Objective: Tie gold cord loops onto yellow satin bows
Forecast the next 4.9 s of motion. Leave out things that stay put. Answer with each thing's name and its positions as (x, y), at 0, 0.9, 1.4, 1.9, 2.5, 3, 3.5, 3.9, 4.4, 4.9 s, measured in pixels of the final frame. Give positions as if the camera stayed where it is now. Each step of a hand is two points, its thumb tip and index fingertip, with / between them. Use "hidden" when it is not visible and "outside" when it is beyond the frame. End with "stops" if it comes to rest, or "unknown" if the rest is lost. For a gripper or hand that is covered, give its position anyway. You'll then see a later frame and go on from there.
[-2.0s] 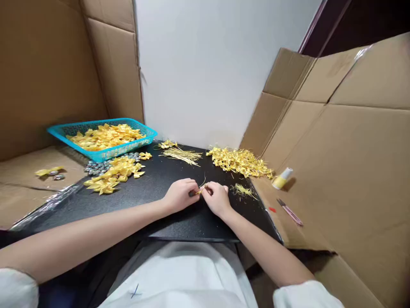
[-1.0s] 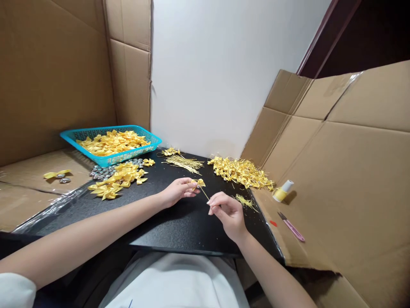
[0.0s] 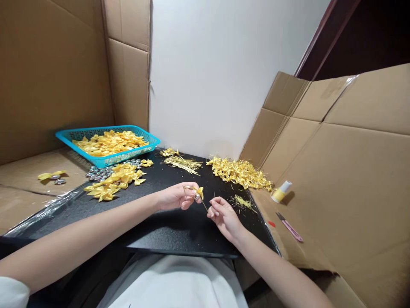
thin gold cord: (205, 206) (204, 194) (195, 187) (193, 190) (196, 199) (198, 203) (193, 199) (194, 193) (204, 197) (195, 189)

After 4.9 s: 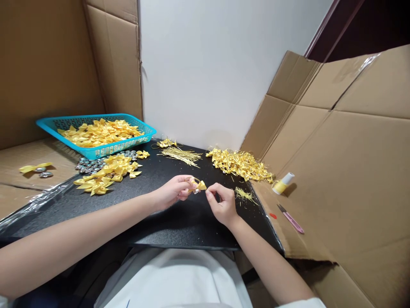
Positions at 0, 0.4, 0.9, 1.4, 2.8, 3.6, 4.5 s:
left hand: (199, 187)/(188, 187) (199, 187)/(188, 188) (199, 189)/(190, 190) (199, 190)/(191, 189) (198, 191)/(196, 188) stops

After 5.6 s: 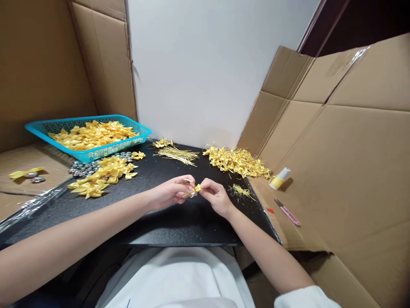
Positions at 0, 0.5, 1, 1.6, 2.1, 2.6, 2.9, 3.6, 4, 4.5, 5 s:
thin gold cord: (192, 187) (190, 185) (190, 183) (188, 180) (188, 180) (188, 178) (186, 181) (185, 183) (184, 185) (183, 185) (181, 183)
left hand: (193, 193)/(192, 188) (193, 193)/(191, 188) (195, 191)/(191, 186) (196, 189)/(189, 184) (197, 187)/(189, 184) (198, 186)/(192, 183) (198, 187)/(191, 184) (197, 188)/(188, 183) (198, 189)/(188, 183) (197, 187)/(186, 182) (194, 182)/(184, 181)
right hand: (199, 190)/(200, 194) (203, 190)/(202, 197) (205, 189)/(204, 196) (203, 190)/(204, 199) (202, 188)/(202, 195) (201, 185)/(201, 190) (203, 187)/(205, 194) (204, 188)/(205, 195) (201, 187)/(201, 193) (199, 184)/(198, 186) (195, 186)/(191, 185)

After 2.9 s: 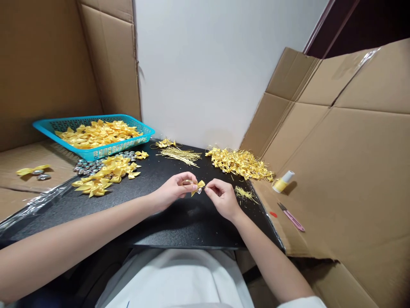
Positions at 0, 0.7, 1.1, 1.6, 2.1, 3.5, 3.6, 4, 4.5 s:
thin gold cord: (188, 181) (187, 184) (186, 186) (186, 185) (183, 183) (203, 183) (202, 182) (207, 185) (210, 186)
left hand: (200, 188)/(193, 185) (200, 189)/(190, 184) (200, 190)/(190, 184) (199, 188)/(188, 183) (197, 183)/(186, 181) (198, 186)/(195, 184) stops
right hand: (205, 189)/(207, 195) (206, 190)/(207, 196) (203, 188)/(203, 194) (201, 186)/(200, 187) (197, 187)/(193, 186) (216, 177)/(212, 176) (215, 178)/(211, 179) (222, 188)/(217, 190) (227, 187)/(223, 189)

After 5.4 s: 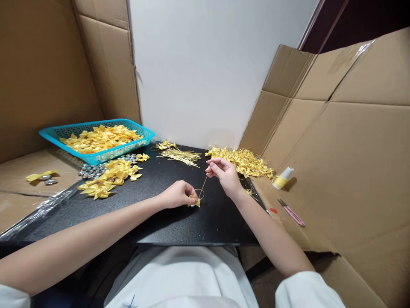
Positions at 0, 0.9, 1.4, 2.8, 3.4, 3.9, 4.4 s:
yellow satin bow with silver bell: (197, 202) (197, 186) (200, 184) (201, 185) (200, 183) stops
thin gold cord: (202, 187) (195, 175) (194, 173) (195, 176) hidden hidden hidden
left hand: (196, 203)/(196, 205) (199, 191)/(200, 187) (198, 187)/(198, 184) (199, 185)/(197, 184) (199, 185)/(196, 182) stops
right hand: (208, 163)/(207, 164) (203, 187)/(199, 185) (204, 190)/(206, 190) (204, 192)/(207, 192) (203, 188)/(208, 189) stops

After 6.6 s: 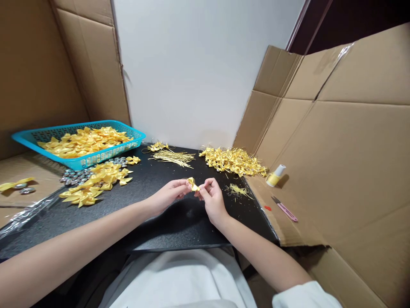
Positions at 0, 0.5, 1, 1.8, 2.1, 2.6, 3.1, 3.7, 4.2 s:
yellow satin bow with silver bell: (194, 186) (194, 187) (195, 190) (196, 191) (195, 193) (195, 193) (192, 197) stops
thin gold cord: hidden hidden (187, 194) (186, 196) (185, 198) (185, 198) (181, 203) stops
left hand: (194, 189)/(190, 194) (195, 190)/(193, 195) (188, 186)/(191, 188) (188, 187)/(190, 190) (188, 187)/(192, 191) (189, 188)/(190, 192) (188, 195)/(187, 197) stops
right hand: (199, 187)/(206, 187) (198, 188)/(205, 188) (198, 190)/(204, 190) (197, 190)/(205, 190) (196, 190)/(203, 191) (198, 189)/(204, 191) (197, 199)/(200, 200) (200, 199)/(202, 202) (195, 206)/(197, 216)

